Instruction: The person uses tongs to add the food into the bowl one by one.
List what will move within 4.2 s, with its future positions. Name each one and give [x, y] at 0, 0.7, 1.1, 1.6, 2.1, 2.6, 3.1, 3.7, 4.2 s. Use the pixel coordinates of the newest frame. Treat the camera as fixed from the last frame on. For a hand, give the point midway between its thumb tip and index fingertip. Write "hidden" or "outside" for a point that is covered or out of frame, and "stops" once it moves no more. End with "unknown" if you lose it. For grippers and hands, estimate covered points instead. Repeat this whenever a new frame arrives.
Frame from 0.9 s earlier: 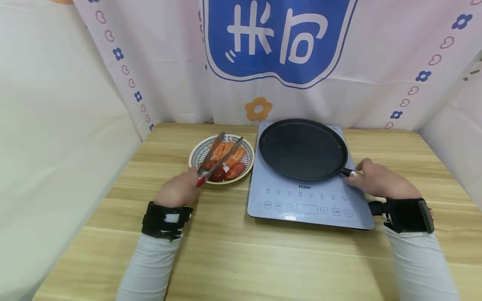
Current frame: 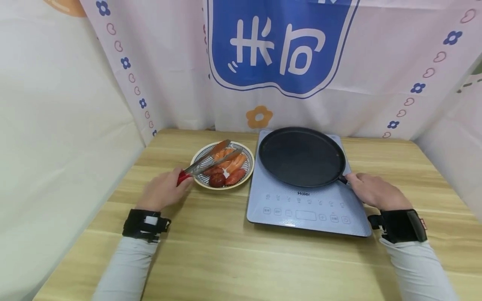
metal tongs with red handles: [204, 164] [188, 163] [196, 170] stops
left hand: [183, 176] [166, 183] [176, 189] [178, 190] [177, 188] [177, 186] stops

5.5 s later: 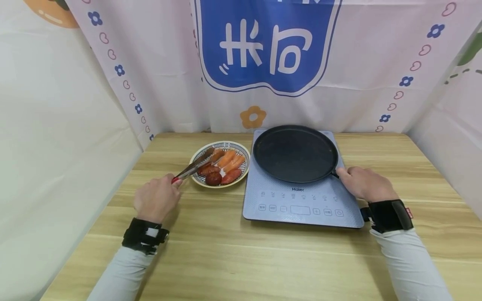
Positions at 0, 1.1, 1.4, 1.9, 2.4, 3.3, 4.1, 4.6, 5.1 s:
metal tongs with red handles: [191, 169] [190, 166] [190, 165] [195, 161] [200, 158] [212, 151] [230, 149] [243, 152] [245, 154]
orange salmon-like food piece: [213, 155] [214, 153] [214, 151] [218, 147] [224, 143] [238, 137] [257, 138] [269, 142] [270, 144]
left hand: [171, 186] [170, 182] [170, 181] [173, 179] [177, 177] [188, 168] [207, 165] [220, 165] [222, 167]

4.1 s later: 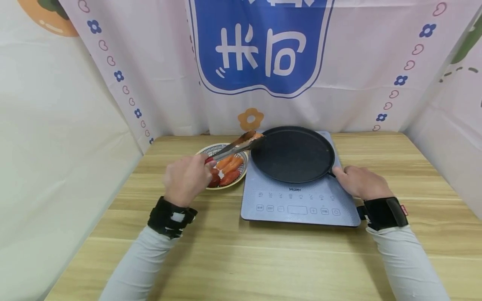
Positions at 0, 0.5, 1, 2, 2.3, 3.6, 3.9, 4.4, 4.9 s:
metal tongs with red handles: [227, 150] [240, 154] [242, 155] [241, 158] [238, 161] [248, 149] [249, 151] [244, 153] [240, 150]
orange salmon-like food piece: [253, 139] [265, 143] [267, 145] [266, 148] [267, 149] [273, 137] stops
left hand: [205, 166] [218, 166] [220, 168] [220, 173] [218, 174] [230, 162] [228, 165] [226, 165] [217, 169]

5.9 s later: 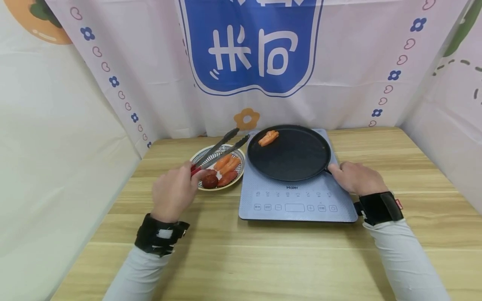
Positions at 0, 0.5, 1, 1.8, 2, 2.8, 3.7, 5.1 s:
metal tongs with red handles: [213, 154] [204, 162] [200, 168] [196, 172] [196, 173] [197, 175] [196, 174] [198, 167]
orange salmon-like food piece: [222, 162] [222, 162] [222, 162] [217, 160] [217, 160] [217, 160] [217, 160] [222, 149]
left hand: [192, 176] [183, 179] [181, 186] [178, 192] [178, 194] [178, 194] [177, 191] [178, 183]

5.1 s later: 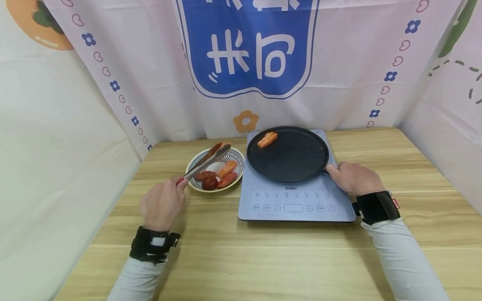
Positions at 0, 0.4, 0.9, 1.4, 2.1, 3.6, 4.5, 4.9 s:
metal tongs with red handles: [197, 168] [204, 165] [218, 163] [234, 163] [239, 165] [236, 163] [260, 149] [261, 149]
orange salmon-like food piece: [220, 150] [230, 145] [246, 143] [265, 143] [266, 150] [267, 150] [284, 139] [285, 138]
left hand: [177, 185] [184, 181] [196, 178] [211, 178] [215, 180] [211, 179] [236, 160] [239, 162]

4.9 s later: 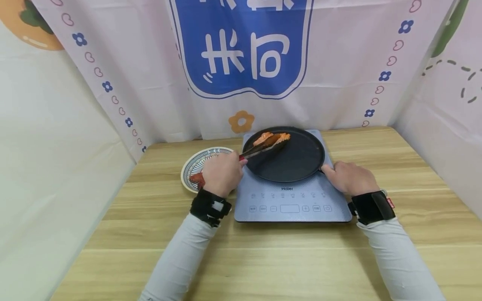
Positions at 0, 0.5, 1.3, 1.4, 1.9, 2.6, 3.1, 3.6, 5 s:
metal tongs with red handles: [257, 150] [235, 153] [198, 181] [196, 181] [193, 182] [192, 176] [192, 174] [195, 169] [197, 166]
orange salmon-like food piece: [223, 168] [223, 168] [223, 168] [223, 168] [223, 168] [216, 163] [216, 161] [220, 157] [219, 154]
left hand: [234, 163] [212, 174] [172, 204] [172, 204] [170, 201] [172, 192] [173, 190] [172, 183] [172, 182]

